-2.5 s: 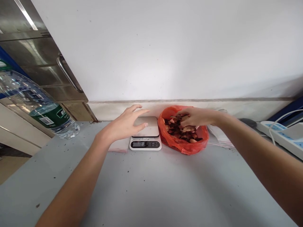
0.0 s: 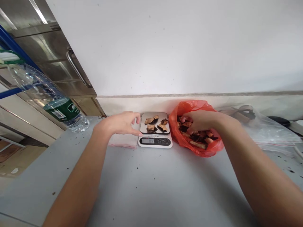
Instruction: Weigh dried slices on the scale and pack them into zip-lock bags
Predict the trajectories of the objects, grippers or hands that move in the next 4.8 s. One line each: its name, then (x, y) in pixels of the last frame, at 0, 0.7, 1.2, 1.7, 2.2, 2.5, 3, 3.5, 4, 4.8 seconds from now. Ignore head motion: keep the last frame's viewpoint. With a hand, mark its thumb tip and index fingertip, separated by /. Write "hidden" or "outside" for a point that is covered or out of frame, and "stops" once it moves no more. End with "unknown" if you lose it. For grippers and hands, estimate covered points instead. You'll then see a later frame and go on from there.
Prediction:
clear zip-lock bag: hidden (123, 137) (125, 129) (133, 125) (139, 120) (136, 117) (131, 117) (132, 123) stops
handful of dried brown slices: (156, 124) (156, 124) (156, 124) (156, 124) (156, 124) (156, 124) (156, 124) (149, 126) (148, 124) (151, 123)
left hand: (143, 136)/(135, 127) (122, 137)/(125, 137) (132, 124)/(123, 115) (139, 121)/(131, 115) (142, 112)/(135, 109) (145, 138)/(147, 97) (138, 130)/(135, 115) (139, 135)/(137, 121) (139, 136)/(136, 120) (139, 137)/(135, 130)
right hand: (191, 132)/(189, 128) (162, 120)/(161, 119) (136, 116)/(138, 107) (139, 120)/(141, 105) (140, 124)/(134, 114) (132, 123)/(135, 112) (154, 110)/(157, 107) (147, 134)/(151, 114) (142, 131)/(146, 117) (157, 131)/(150, 128)

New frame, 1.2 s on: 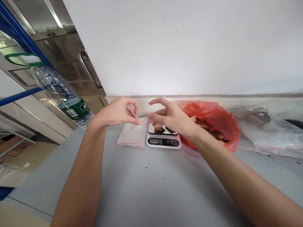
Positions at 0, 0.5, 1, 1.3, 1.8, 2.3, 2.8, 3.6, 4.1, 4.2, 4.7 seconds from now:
clear zip-lock bag: (136, 128) (144, 124) (150, 120) (146, 117) (140, 116) (141, 122) (141, 124) (142, 124) (149, 121) (150, 121) (152, 118)
handful of dried brown slices: (161, 129) (161, 129) (161, 129) (161, 129) (161, 129) (158, 125) (158, 124) (161, 123) (162, 117) (162, 118) (161, 114)
left hand: (143, 124)/(135, 114) (151, 120)/(142, 114) (153, 112)/(147, 109) (156, 137)/(157, 97) (148, 129)/(143, 115) (148, 135)/(145, 121) (148, 135)/(144, 120) (149, 136)/(144, 130) (159, 133)/(156, 115) (161, 132)/(158, 112) (165, 129)/(164, 111)
right hand: (147, 116)/(149, 107) (150, 119)/(151, 105) (150, 123)/(144, 114) (143, 123)/(145, 112) (163, 111)/(166, 107) (156, 134)/(159, 114) (150, 131)/(154, 117) (165, 131)/(158, 128) (166, 126)/(154, 120) (165, 128)/(152, 121) (155, 119)/(153, 113)

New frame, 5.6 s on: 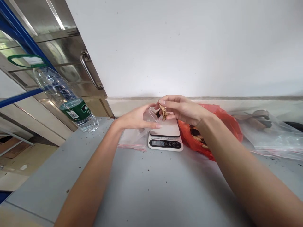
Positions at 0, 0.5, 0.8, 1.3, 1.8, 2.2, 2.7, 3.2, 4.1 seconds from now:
clear zip-lock bag: (151, 117) (151, 118) (151, 117) (155, 119) (166, 122) (171, 118) (171, 112) (171, 115) (173, 123)
handful of dried brown slices: (161, 113) (154, 120) (150, 124) (159, 133) (172, 133) (176, 130) (174, 123) (174, 128) (174, 136)
left hand: (164, 127)/(163, 106) (163, 124)/(163, 110) (160, 117)/(157, 101) (165, 103)/(168, 94) (176, 106)/(172, 108) (172, 103)/(163, 110) (167, 97)/(162, 104) (167, 95)/(160, 104) (176, 104)/(167, 107)
right hand: (157, 104)/(160, 108) (152, 102)/(157, 106) (163, 107)/(165, 106) (158, 104)/(170, 106) (180, 104)/(192, 103) (181, 99)/(190, 96) (182, 113)/(176, 98) (174, 120)/(176, 116) (183, 112)/(194, 117)

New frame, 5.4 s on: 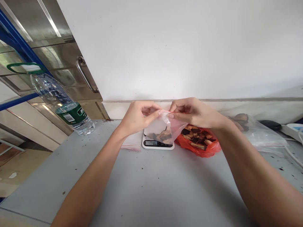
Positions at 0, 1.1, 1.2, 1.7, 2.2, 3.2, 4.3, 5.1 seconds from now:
clear zip-lock bag: (163, 127) (217, 124) (260, 108) (249, 123) (245, 126) stops
handful of dried brown slices: (160, 135) (196, 134) (216, 116) (236, 120) hidden hidden hidden hidden
left hand: (164, 111)/(162, 116) (205, 96)/(205, 96) (201, 96)/(201, 95) (212, 132)/(210, 137) (199, 136)/(199, 142) (174, 125)/(177, 129) (171, 141)/(176, 145) (147, 129)/(149, 121)
right hand: (165, 119)/(176, 120) (219, 122)/(218, 128) (254, 107)/(238, 112) (240, 126)/(234, 115) (228, 119)/(228, 112) unknown

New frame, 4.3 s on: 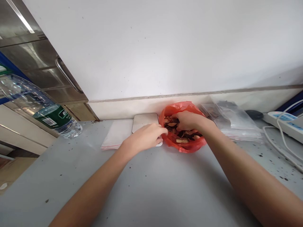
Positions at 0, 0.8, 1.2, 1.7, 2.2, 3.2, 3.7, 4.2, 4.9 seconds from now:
clear zip-lock bag: hidden hidden hidden hidden hidden hidden hidden (116, 138) (116, 128)
handful of dried brown slices: hidden (168, 114) (141, 119) (142, 123) stops
few dried brown slices: hidden hidden hidden hidden (153, 128) (154, 126) (159, 114) hidden hidden
left hand: (158, 138)/(163, 142) (133, 128)/(137, 120) (122, 130)/(125, 122) (128, 123)/(134, 117) (131, 124)/(144, 118) (127, 126)/(130, 125) (126, 131)/(129, 128) (116, 145)/(119, 144) (121, 121)/(120, 123)
right hand: (179, 130)/(173, 126) (164, 120)/(160, 120) (146, 125)/(144, 124) (144, 132)/(142, 117) (150, 122)/(147, 113) (154, 128)/(151, 126) (155, 122)/(152, 121) (176, 123)/(169, 121) (128, 124)/(123, 124)

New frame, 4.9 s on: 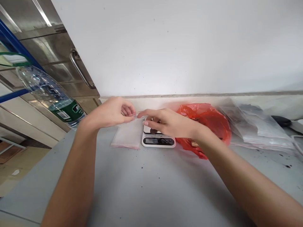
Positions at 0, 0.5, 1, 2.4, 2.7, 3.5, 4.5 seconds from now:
clear zip-lock bag: (130, 125) (146, 119) hidden (139, 123) (133, 121) (129, 123) hidden
left hand: (137, 119)/(134, 121) (152, 139)/(153, 102) unknown
right hand: (145, 122)/(138, 122) (141, 119)/(150, 121) (150, 119)/(153, 106) (148, 123)/(142, 118) (146, 112)/(145, 107) (156, 124)/(151, 128) (143, 112)/(143, 115)

